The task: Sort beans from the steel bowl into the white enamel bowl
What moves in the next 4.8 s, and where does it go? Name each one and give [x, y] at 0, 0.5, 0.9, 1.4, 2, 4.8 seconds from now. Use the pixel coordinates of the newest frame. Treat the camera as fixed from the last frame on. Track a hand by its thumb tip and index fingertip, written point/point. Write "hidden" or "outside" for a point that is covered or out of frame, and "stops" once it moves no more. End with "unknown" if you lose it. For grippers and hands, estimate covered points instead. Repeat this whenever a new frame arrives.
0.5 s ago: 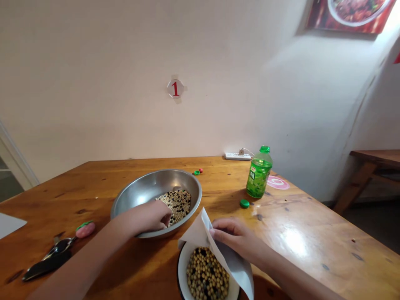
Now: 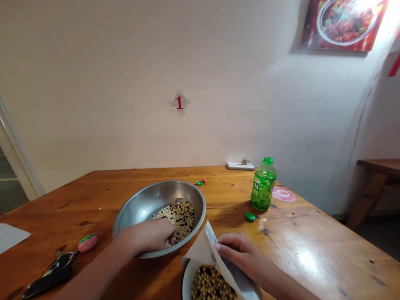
white paper sheet: [216, 259] [213, 258] [208, 251] [223, 240] [212, 260] [203, 262]
left hand: [167, 244]/[171, 249] [163, 244]/[169, 250] [163, 245]/[170, 250] [172, 226]/[176, 228] [204, 264]/[214, 255] unknown
right hand: [211, 246]/[209, 259] [212, 251]/[209, 261] [213, 250]/[210, 259] [227, 228]/[216, 234] [214, 260]/[205, 251] [215, 284]/[219, 284]

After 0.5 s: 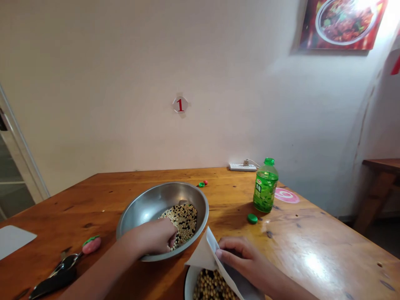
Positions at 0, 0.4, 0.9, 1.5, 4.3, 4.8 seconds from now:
white paper sheet: [216, 261] [210, 254] [226, 243] [214, 263] [205, 264] [204, 264]
left hand: [165, 247]/[171, 253] [166, 248]/[172, 253] [174, 229]/[178, 231] [206, 267]/[217, 257] unknown
right hand: [214, 253]/[211, 264] [215, 252]/[212, 262] [229, 230]/[218, 236] [216, 263]/[208, 253] [218, 287]/[222, 288] [224, 291]/[224, 292]

